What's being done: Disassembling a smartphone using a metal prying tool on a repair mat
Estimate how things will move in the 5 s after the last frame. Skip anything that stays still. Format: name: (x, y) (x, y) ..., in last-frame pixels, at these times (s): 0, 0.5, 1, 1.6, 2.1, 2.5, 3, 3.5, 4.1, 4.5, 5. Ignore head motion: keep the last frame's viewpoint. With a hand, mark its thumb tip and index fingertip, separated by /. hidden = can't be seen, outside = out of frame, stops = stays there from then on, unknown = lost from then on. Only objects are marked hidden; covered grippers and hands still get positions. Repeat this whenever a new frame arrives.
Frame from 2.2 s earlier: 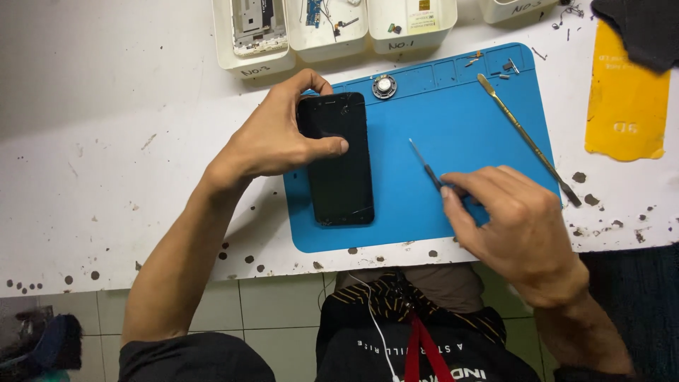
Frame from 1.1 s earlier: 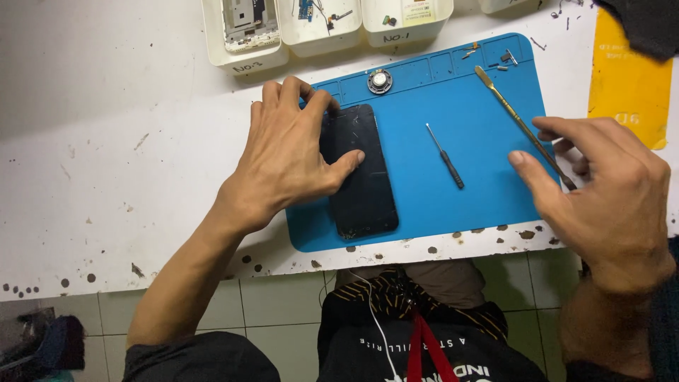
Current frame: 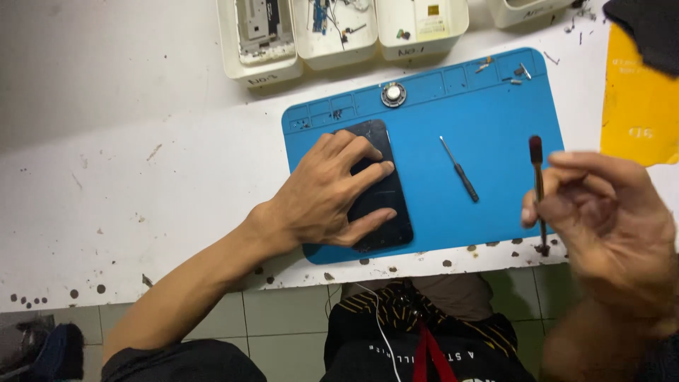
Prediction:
gold metal prying tool: (540, 195) (525, 209) (507, 264) (496, 275) (493, 271) (492, 272) (496, 271) (496, 272) (481, 278) (461, 276) (461, 274)
left hand: (396, 215)/(388, 170) (392, 215)/(387, 169) (393, 214)/(389, 176) (393, 209)/(390, 184) stops
right hand: (540, 206)/(558, 162) (509, 228)/(511, 206) (483, 249)/(477, 230) (464, 255)/(462, 245) (462, 252)/(459, 245) (464, 255)/(461, 252) (469, 256)/(467, 251) (466, 258)/(468, 250) (451, 264)/(454, 254) (438, 262)/(434, 244) (434, 258)/(435, 243)

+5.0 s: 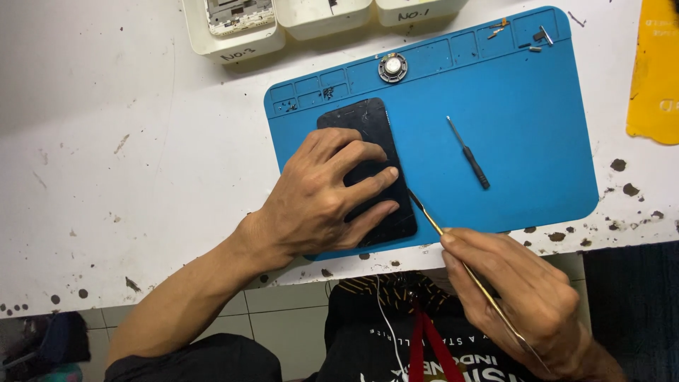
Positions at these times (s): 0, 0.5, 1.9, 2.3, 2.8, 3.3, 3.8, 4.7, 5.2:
gold metal prying tool: (477, 282) (485, 282) (497, 252) (496, 246) (500, 252) (502, 251) (502, 253) stops
left hand: (397, 202)/(392, 173) (398, 201)/(391, 174) (392, 206)/(393, 172) (395, 203)/(397, 169) (399, 195)/(401, 163) (398, 188)/(403, 162) (396, 188)/(403, 161) (397, 187)/(404, 160) (401, 189)/(400, 161)
right hand: (442, 257)/(444, 242) (448, 260)/(449, 243) (467, 245)/(463, 217) (463, 233)/(461, 219) (455, 228)/(457, 216) (460, 220)/(463, 226) (454, 223)/(462, 225) (453, 225)/(459, 229) (454, 224)/(463, 220)

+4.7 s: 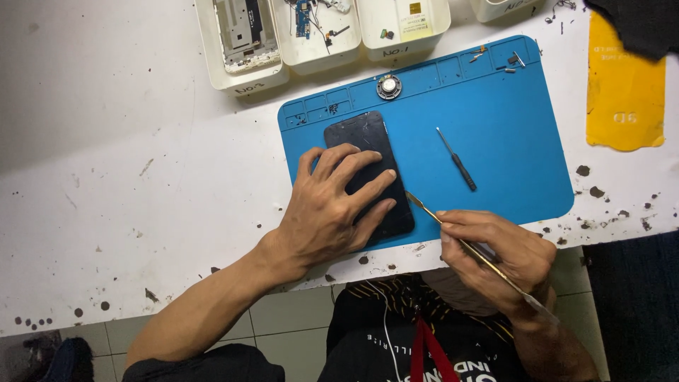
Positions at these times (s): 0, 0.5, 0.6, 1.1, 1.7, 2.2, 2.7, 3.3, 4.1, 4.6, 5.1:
gold metal prying tool: (480, 255) (483, 256) (482, 256) (483, 256) (488, 252) (482, 252) (486, 252) (485, 253) (528, 171) (432, 91) (428, 75)
right hand: (441, 230)/(447, 233) (442, 229)/(449, 225) (442, 231)/(448, 223) (443, 229)/(450, 225) (448, 226)/(460, 220) (442, 226)/(450, 218) (446, 225)/(456, 221) (447, 225)/(456, 221) (470, 182)/(473, 167) (429, 119)/(406, 102) (417, 125)/(408, 109)

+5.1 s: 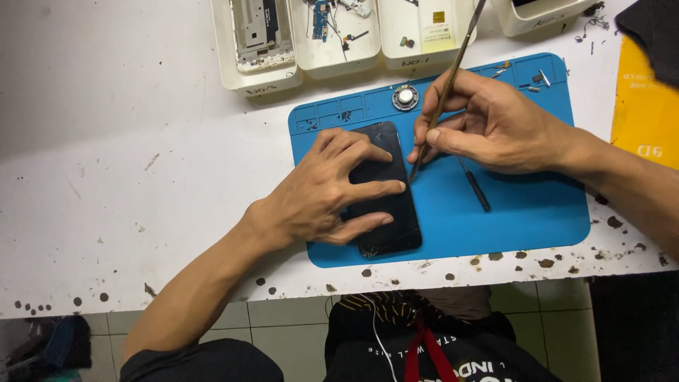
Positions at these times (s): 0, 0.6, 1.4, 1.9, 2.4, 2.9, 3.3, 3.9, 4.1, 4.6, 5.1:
gold metal prying tool: (448, 87) (446, 90) (442, 101) (445, 99) (444, 99) (445, 98) (443, 99) (444, 103) (444, 104) (446, 105) (440, 115)
right hand: (432, 138)/(424, 120) (432, 139)/(428, 123) (428, 149)/(426, 136) (430, 146)/(431, 132) (430, 143)/(431, 128) (431, 141)/(433, 127) (430, 145)/(429, 130) (428, 153)/(429, 139) (430, 159)/(429, 142) (429, 161)/(429, 145) (430, 171)/(428, 154)

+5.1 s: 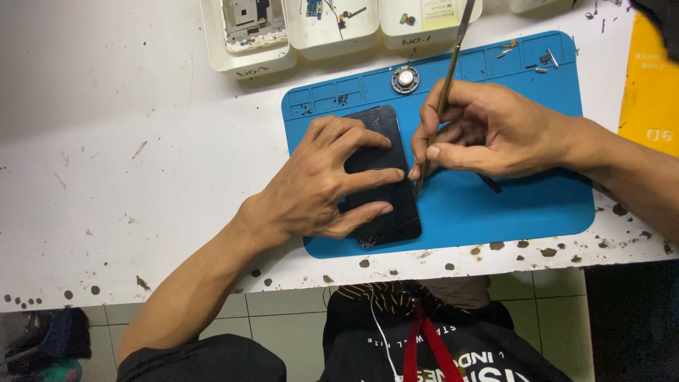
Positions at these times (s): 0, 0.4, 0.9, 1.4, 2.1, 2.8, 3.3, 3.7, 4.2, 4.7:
gold metal prying tool: (443, 95) (445, 93) (465, 83) (440, 129) (450, 129) (425, 150) (506, 143) (425, 230) (423, 258) (457, 281)
right hand: (431, 156)/(430, 138) (431, 152)/(430, 134) (458, 114)/(452, 110) (423, 204)/(437, 148) (415, 168)/(446, 156) (412, 178)/(426, 184) (480, 178)/(482, 173) (396, 249)/(408, 163) (394, 250)/(404, 198) (423, 269)/(431, 255)

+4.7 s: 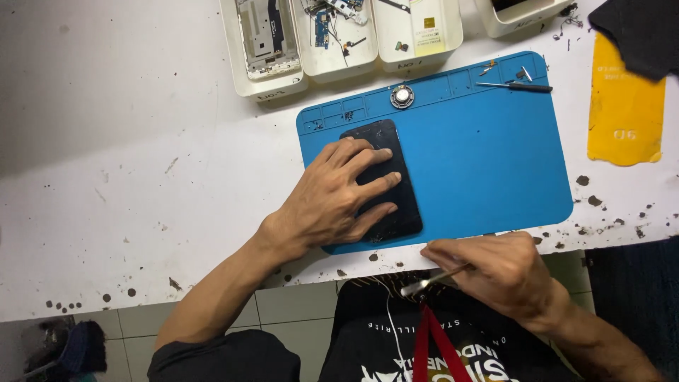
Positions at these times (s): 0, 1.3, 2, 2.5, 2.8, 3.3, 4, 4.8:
black smartphone with cracked screen: (382, 181) (383, 181) (385, 180) (388, 186) (386, 188) (366, 192) (374, 188) (377, 190)
gold metal prying tool: (456, 271) (435, 236) (434, 242) (437, 269) (489, 270) (527, 258) (532, 235) (562, 101)
left hand: (396, 206)/(396, 179) (390, 200)/(399, 176) (381, 217)/(398, 178) (376, 214)/(411, 174) (383, 202)/(396, 187) (373, 212)/(398, 177) (387, 175)/(344, 140) (386, 188)/(396, 165)
right hand: (426, 261)/(432, 248) (402, 250)/(412, 194) (405, 246)/(413, 202) (417, 253)/(427, 250) (471, 261)/(487, 280) (511, 252)/(515, 262) (519, 232)/(526, 238) (521, 128)/(504, 117)

